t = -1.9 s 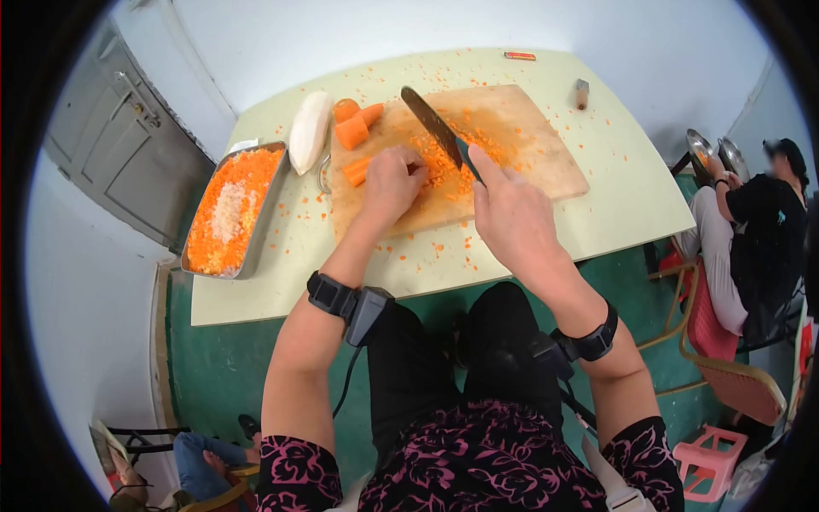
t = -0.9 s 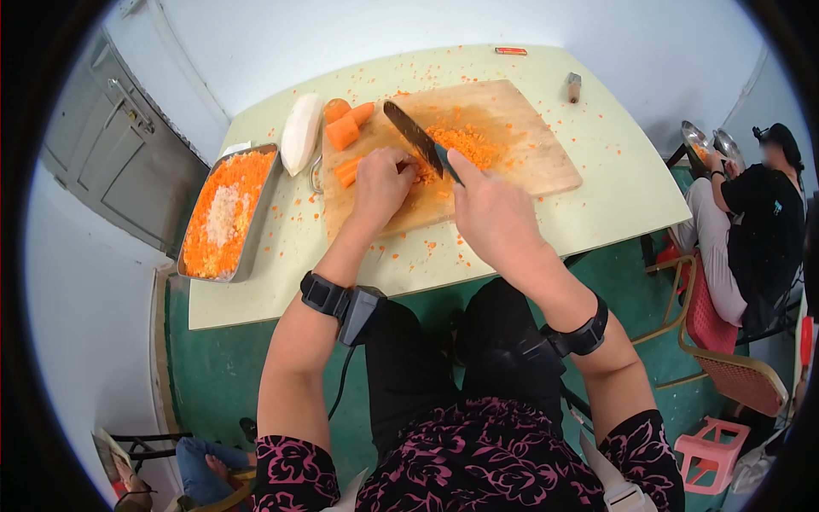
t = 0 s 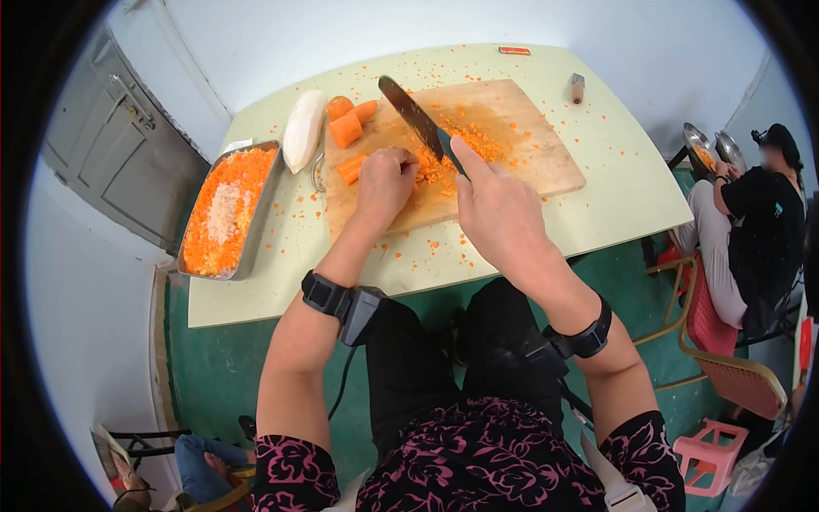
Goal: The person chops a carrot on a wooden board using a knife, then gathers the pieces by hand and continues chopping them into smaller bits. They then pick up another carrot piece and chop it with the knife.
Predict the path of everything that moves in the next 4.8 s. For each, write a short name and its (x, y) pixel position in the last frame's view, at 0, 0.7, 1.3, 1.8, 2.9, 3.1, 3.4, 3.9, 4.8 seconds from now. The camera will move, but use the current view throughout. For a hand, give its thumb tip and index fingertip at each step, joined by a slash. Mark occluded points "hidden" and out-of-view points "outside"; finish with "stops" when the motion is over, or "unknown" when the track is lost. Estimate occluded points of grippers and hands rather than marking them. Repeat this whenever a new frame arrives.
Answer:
black kitchen knife with teal handle: (425, 125) (423, 143) (424, 143) (422, 142) (430, 141) (427, 135) (423, 135) (423, 132) (420, 141)
right hand: (471, 184)/(465, 142) (459, 199)/(457, 165) (472, 193)/(469, 158) (455, 192)/(451, 156) (466, 186)/(461, 156) (465, 181)/(460, 150) (463, 184)/(458, 152) (464, 184)/(458, 150) (457, 189)/(454, 156)

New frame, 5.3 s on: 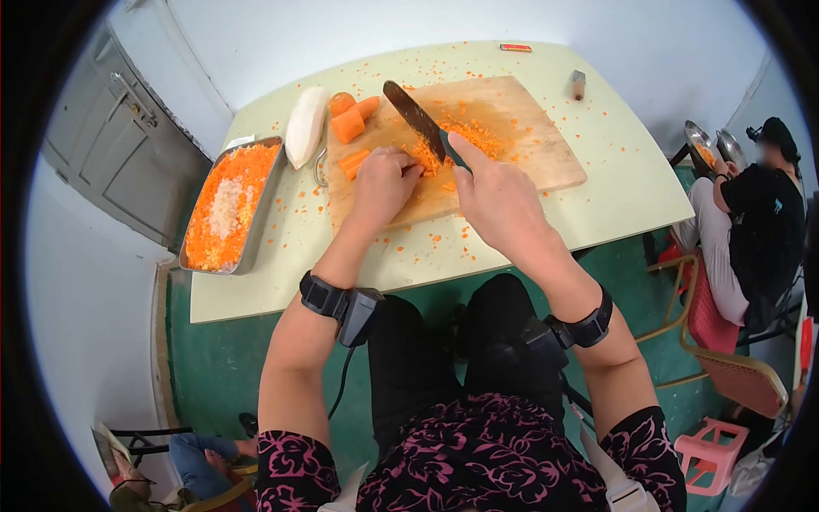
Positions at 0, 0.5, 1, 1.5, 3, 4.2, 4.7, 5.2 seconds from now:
black kitchen knife with teal handle: (426, 127) (435, 129) (424, 137) (417, 136) (441, 129) (445, 132) (496, 125) (465, 132)
bunch of thin carrot strips: (418, 166) (415, 162) (418, 165) (418, 167) (421, 163) (420, 161) (438, 160) (414, 169)
left hand: (417, 169)/(412, 162) (413, 160)/(408, 155) (417, 164)/(414, 160) (416, 165)/(414, 160) (420, 166)/(414, 161) (417, 163)/(414, 160) (442, 175)/(441, 170) (408, 166)/(403, 159)
right hand: (462, 173)/(460, 144) (470, 170)/(468, 140) (458, 177)/(451, 147) (456, 180)/(452, 150) (479, 168)/(476, 141) (484, 170)/(484, 144) (534, 163)/(536, 142) (500, 176)/(503, 153)

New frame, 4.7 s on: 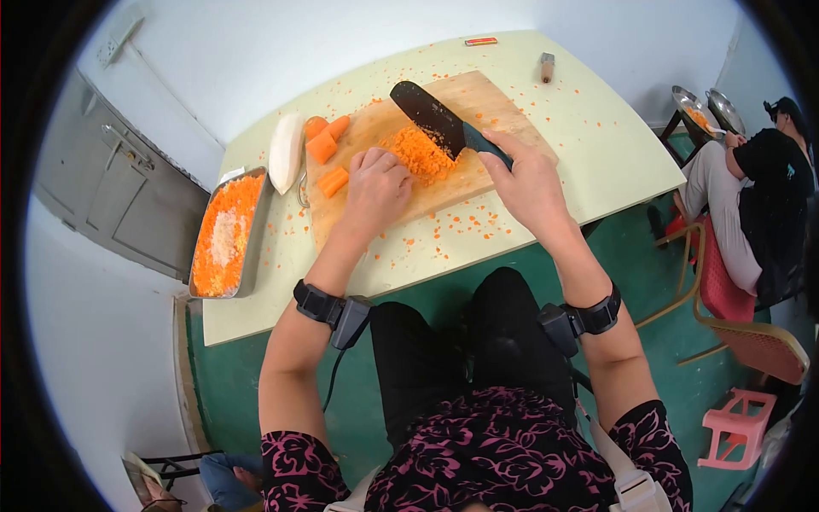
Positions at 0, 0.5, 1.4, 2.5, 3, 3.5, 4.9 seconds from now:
black kitchen knife with teal handle: (444, 125) (413, 138) (384, 155) (392, 150) (381, 149) (376, 143) (380, 153)
bunch of thin carrot strips: (402, 168) (383, 179) stops
left hand: (408, 181)/(407, 176) (376, 178)/(372, 172) (383, 183)/(382, 178) (383, 183)/(384, 185) unknown
right hand: (487, 155)/(489, 134) (453, 174)/(455, 151) (427, 193)/(421, 165) (434, 180)/(425, 156) (429, 183)/(422, 159) (423, 177)/(419, 149) (422, 185)/(421, 158)

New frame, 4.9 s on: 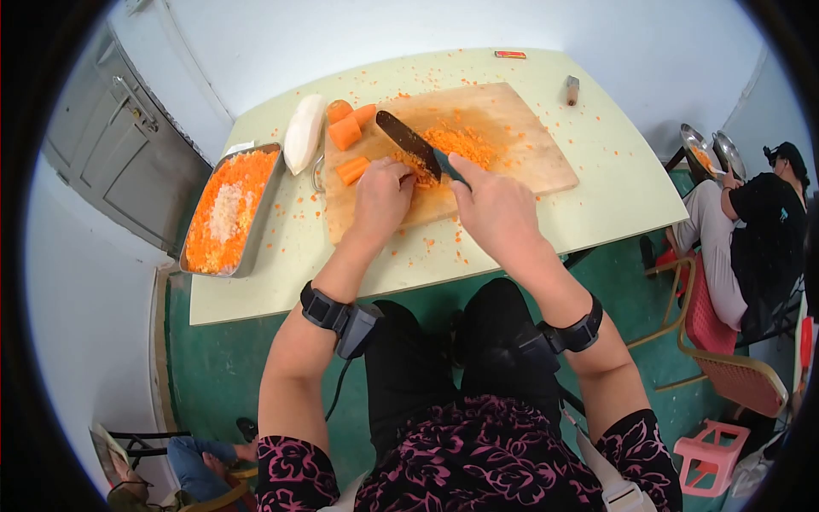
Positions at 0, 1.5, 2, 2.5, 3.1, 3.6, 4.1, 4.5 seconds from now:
black kitchen knife with teal handle: (420, 147) (449, 140) (450, 140) (442, 141) (429, 145) (424, 148) (421, 156) (421, 147)
bunch of thin carrot strips: (415, 174) (395, 183) (400, 184) (403, 176) (411, 178) stops
left hand: (408, 179)/(407, 170) (381, 161)/(378, 167) (408, 165)/(406, 161) (408, 178)/(399, 168) (408, 183)/(407, 177) stops
right hand: (457, 186)/(459, 160) (492, 188)/(494, 169) (491, 188)/(495, 168) (489, 197)/(492, 171) (473, 198)/(471, 160) (465, 197)/(462, 163) stops

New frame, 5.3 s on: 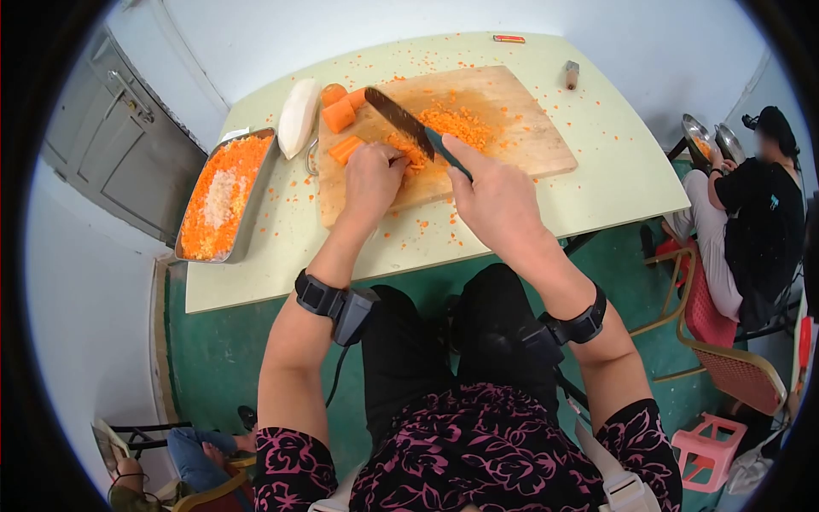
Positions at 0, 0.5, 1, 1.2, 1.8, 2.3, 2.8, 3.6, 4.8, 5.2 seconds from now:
black kitchen knife with teal handle: (413, 129) (407, 138) (406, 134) (416, 133) (521, 170) (482, 111) (479, 111) (407, 130) (415, 122) (420, 135)
bunch of thin carrot strips: (407, 159) (405, 160) (404, 160) (403, 160) (388, 167) (389, 169) (396, 164) (401, 160) stops
left hand: (403, 161)/(400, 158) (404, 163)/(402, 159) (400, 162)/(399, 158) (400, 161)/(398, 158) (391, 139)/(379, 133) (388, 138)/(384, 141) (403, 171)/(394, 156) (400, 164)/(398, 159) stops
right hand: (455, 175)/(453, 142) (448, 181)/(444, 151) (449, 178)/(443, 149) (455, 165)/(455, 140) (514, 151)/(508, 145) (515, 153)/(514, 142) (513, 158)/(514, 142) (459, 185)/(455, 145) (462, 174)/(458, 137) (465, 174)/(456, 141)

